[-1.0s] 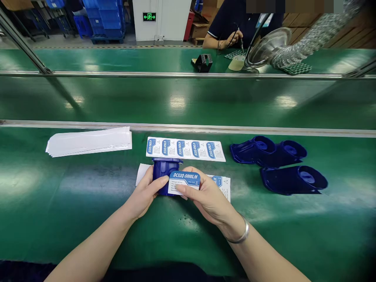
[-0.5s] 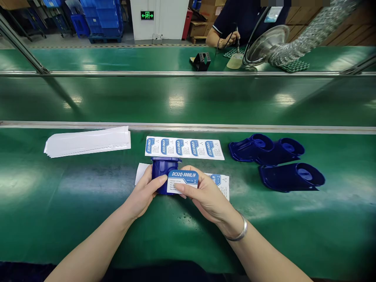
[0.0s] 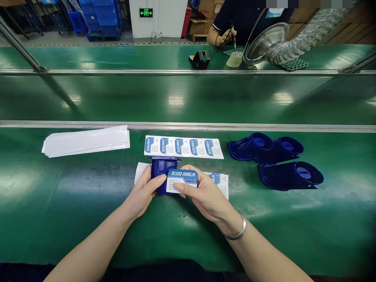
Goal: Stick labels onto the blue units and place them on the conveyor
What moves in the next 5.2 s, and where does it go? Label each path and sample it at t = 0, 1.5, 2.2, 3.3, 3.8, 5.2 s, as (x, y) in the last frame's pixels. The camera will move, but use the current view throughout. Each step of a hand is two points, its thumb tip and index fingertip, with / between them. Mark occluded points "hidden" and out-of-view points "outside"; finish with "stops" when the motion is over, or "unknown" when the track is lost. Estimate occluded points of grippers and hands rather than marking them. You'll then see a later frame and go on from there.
blue plastic unit: (164, 172) (164, 172) (165, 172) (156, 171) (160, 171) (177, 184)
blue and white label: (182, 182) (182, 181) (183, 180) (173, 177) (177, 182) (171, 184)
left hand: (165, 173)/(167, 162) (173, 184)/(168, 164) (174, 184)/(168, 164) (164, 175)/(160, 160) (167, 180)/(164, 165) (165, 170)/(183, 179)
right hand: (176, 184)/(180, 180) (177, 183)/(182, 176) (177, 185)/(182, 176) (185, 171)/(183, 169) (192, 171)/(197, 188) (195, 168)/(183, 155)

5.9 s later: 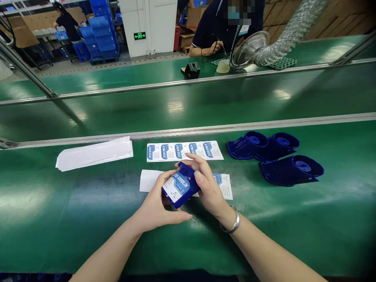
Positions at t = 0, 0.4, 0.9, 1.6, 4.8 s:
blue plastic unit: (181, 185) (175, 195) (176, 193) (172, 198) hidden
blue and white label: (177, 186) (170, 200) (171, 195) (167, 202) hidden
left hand: (187, 208)/(178, 172) (168, 180)/(174, 178) (183, 200)/(178, 179) (172, 184)/(174, 181) outside
right hand: (195, 174)/(187, 157) (190, 203)/(178, 174) (193, 197)/(180, 174) (184, 209)/(170, 185) unknown

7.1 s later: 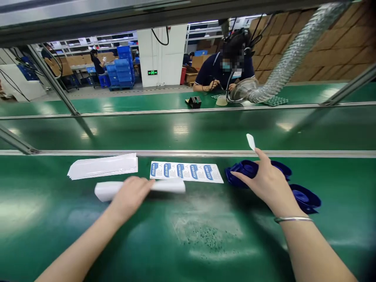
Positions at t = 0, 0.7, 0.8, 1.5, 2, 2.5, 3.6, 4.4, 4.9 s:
blue and white label: (251, 142) (259, 133) (230, 142) (193, 196) (191, 199) (186, 205) stops
blue plastic unit: (242, 173) (222, 168) (196, 178) (166, 199) (170, 199) stops
left hand: (147, 188)/(155, 183) (152, 184)/(156, 179) (169, 191)/(186, 197) (165, 193)/(169, 186) (170, 194)/(170, 184) (167, 192)/(164, 179) (171, 195)/(165, 181) (176, 204)/(164, 180) (177, 204)/(163, 181)
right hand: (234, 168)/(257, 148) (215, 174)/(256, 144) (194, 185)/(229, 154) (192, 194)/(197, 187) (189, 198)/(192, 196) (181, 203)/(188, 204) (182, 203)/(189, 206) (182, 202)/(189, 205) (182, 202)/(187, 203)

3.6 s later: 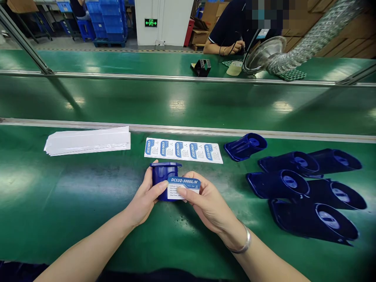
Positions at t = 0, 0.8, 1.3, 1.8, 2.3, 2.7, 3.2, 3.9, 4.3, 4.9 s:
blue and white label: (184, 189) (184, 189) (183, 187) (177, 190) (179, 179) (177, 186) (174, 199) (171, 192) (173, 190) (169, 197)
blue plastic unit: (165, 181) (165, 180) (165, 180) (161, 182) (161, 176) (160, 178) (165, 189) (175, 190) (177, 190) (176, 193)
left hand: (167, 178)/(159, 160) (172, 188)/(158, 160) (172, 187)/(156, 160) (164, 175)/(155, 161) (173, 190)/(155, 160) (166, 186)/(162, 170) (164, 197)/(163, 180) (164, 174)/(189, 191) (170, 179)/(180, 184) (168, 179)/(175, 178)
right hand: (180, 188)/(186, 189) (180, 187)/(186, 188) (180, 187)/(184, 186) (176, 189)/(178, 185) (189, 175)/(185, 169) (193, 181)/(201, 190) (192, 183)/(198, 202) (196, 175)/(177, 162) (192, 174)/(185, 161) (192, 199)/(185, 168)

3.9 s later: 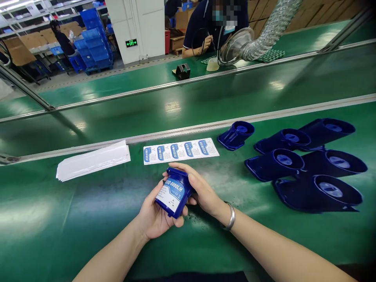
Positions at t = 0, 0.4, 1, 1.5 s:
left hand: (163, 179)/(188, 191) (168, 183)/(180, 186) (166, 183)/(174, 181) (178, 197)/(174, 184)
right hand: (188, 174)/(172, 165) (185, 174)/(180, 164) (187, 197)/(178, 169) (188, 198)/(175, 175)

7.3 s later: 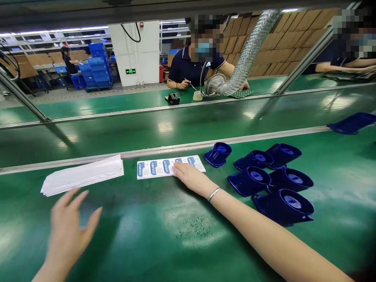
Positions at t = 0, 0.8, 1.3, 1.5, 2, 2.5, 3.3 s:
sheet of five labels: (170, 167) (173, 166) (168, 216) (171, 227) (174, 220) (177, 229) (188, 211)
left hand: (98, 208)/(90, 188) (152, 181)/(146, 161) (141, 201)/(140, 185) (144, 205)/(146, 194) (158, 259)/(149, 219) (152, 246)/(146, 218) (141, 229)/(144, 230)
right hand: (174, 173)/(172, 168) (177, 169)/(180, 174) (174, 223)/(178, 206) (171, 221)/(166, 194) (168, 227)/(174, 204) (176, 241)/(186, 214) (188, 218)/(182, 217)

